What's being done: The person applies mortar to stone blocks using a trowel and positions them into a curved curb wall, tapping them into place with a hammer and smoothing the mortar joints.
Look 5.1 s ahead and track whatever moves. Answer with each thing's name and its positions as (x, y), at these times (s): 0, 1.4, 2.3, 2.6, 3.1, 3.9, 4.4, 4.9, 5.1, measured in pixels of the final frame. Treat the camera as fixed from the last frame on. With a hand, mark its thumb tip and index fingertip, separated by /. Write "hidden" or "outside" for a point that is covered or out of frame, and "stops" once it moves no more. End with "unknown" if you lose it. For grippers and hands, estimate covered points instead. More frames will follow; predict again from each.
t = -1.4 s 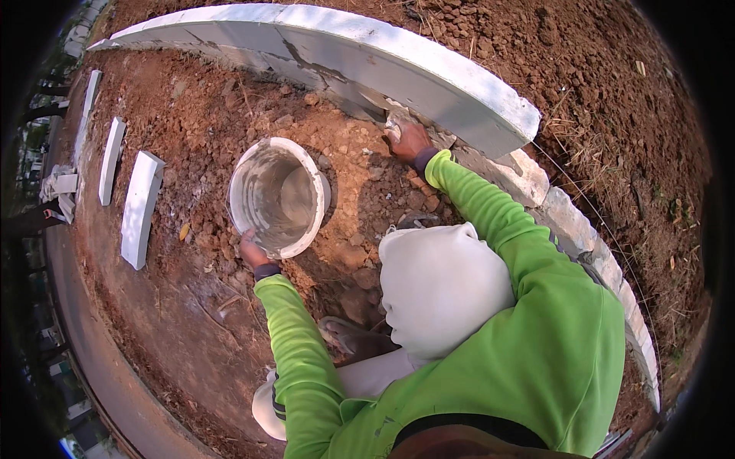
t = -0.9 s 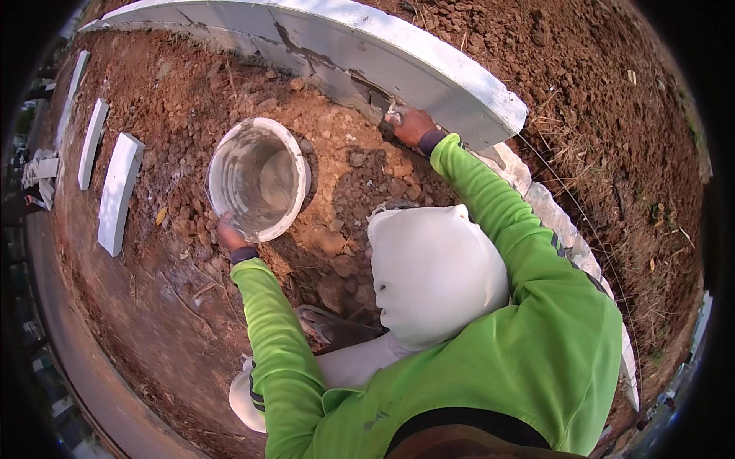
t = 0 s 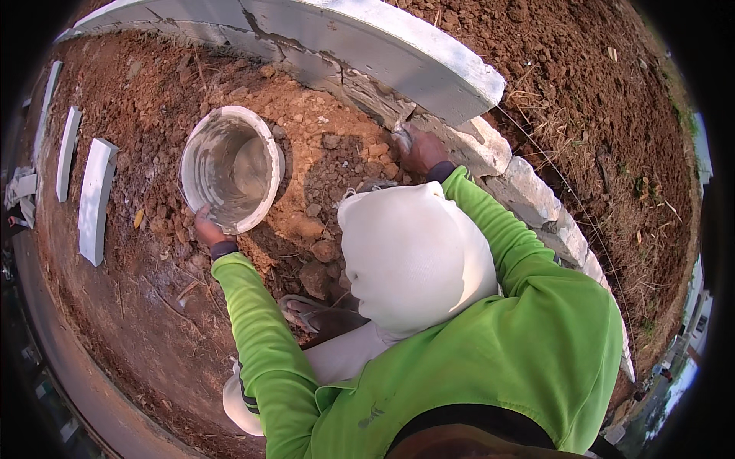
white mortar bucket: (233, 170) (233, 168) (231, 170) (231, 167) (233, 165) (265, 141) (267, 136) (269, 137) (270, 149)
metal mason's trowel: (388, 111) (435, 133) (444, 135) (452, 130) (450, 139) (457, 121) (461, 110) (325, 125) (323, 161)
left hand: (205, 203)/(208, 195) (206, 201)/(208, 192) (206, 204)/(206, 195) (207, 202)/(207, 191) (207, 198)/(209, 188) (228, 164)/(224, 152) (232, 151)/(228, 137) (221, 156)/(221, 147) (225, 170)/(227, 164)
right hand: (396, 139)/(402, 125) (448, 158)/(451, 148) (453, 167)/(461, 154) (466, 150)/(471, 143) (463, 165)/(468, 153) (469, 151)/(475, 141) (473, 148)/(476, 139) (371, 155)/(368, 128) (375, 177)/(358, 153)

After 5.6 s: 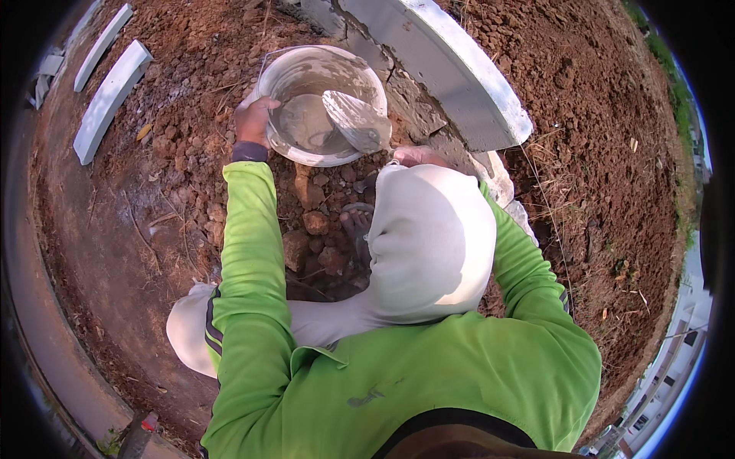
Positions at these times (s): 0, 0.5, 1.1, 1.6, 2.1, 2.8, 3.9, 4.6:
white mortar bucket: (320, 106) (340, 109) (343, 107) (329, 103) (323, 100) (348, 110) (355, 109) (356, 112)
metal mason's trowel: (363, 125) (426, 110) (410, 152) (420, 115) (415, 108) (407, 98) (387, 128) (380, 115)
left hand: (274, 100)/(275, 93) (304, 91)/(307, 80) (307, 83)/(306, 83) (288, 91)/(290, 84) (281, 96)/(282, 87) (324, 88)/(320, 83) (338, 88)/(331, 86) (323, 96)/(327, 89)
right hand: (418, 179)/(413, 161) (459, 134)/(466, 125) (440, 179)/(440, 180) (447, 137)/(450, 130) (437, 136)/(438, 142) (430, 111)/(449, 109) (412, 129)/(427, 123) (395, 140)/(413, 145)

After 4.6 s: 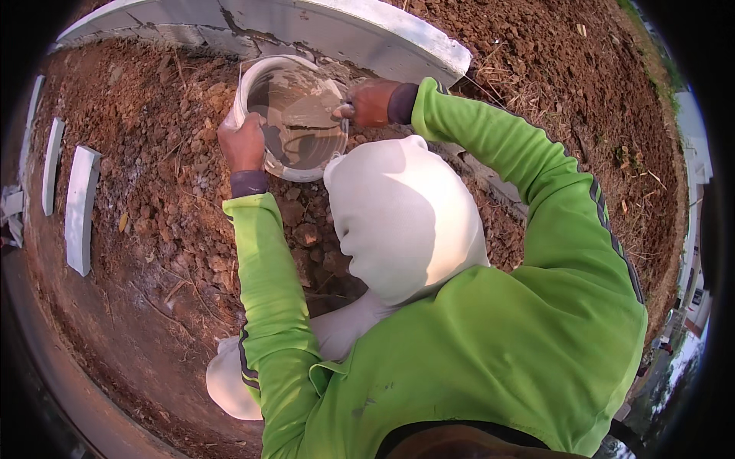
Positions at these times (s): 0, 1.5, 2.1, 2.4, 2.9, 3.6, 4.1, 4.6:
white mortar bucket: (292, 118) (272, 124) (291, 122) (292, 123) (276, 123) (180, 107) hidden hidden
metal mason's trowel: (316, 110) (348, 96) (333, 88) (309, 146) (292, 117) (174, 108) hidden hidden
left hand: (254, 119)/(255, 111) (229, 132)/(228, 119) (255, 124)/(257, 115) (251, 125)/(253, 114) (233, 138)/(232, 127) (138, 149)/(137, 130) unknown
right hand: (340, 127)/(361, 123) (388, 114)/(395, 104) (362, 98)/(377, 93) (345, 138)/(356, 138) (314, 140)/(314, 138) (216, 130)/(223, 131) unknown

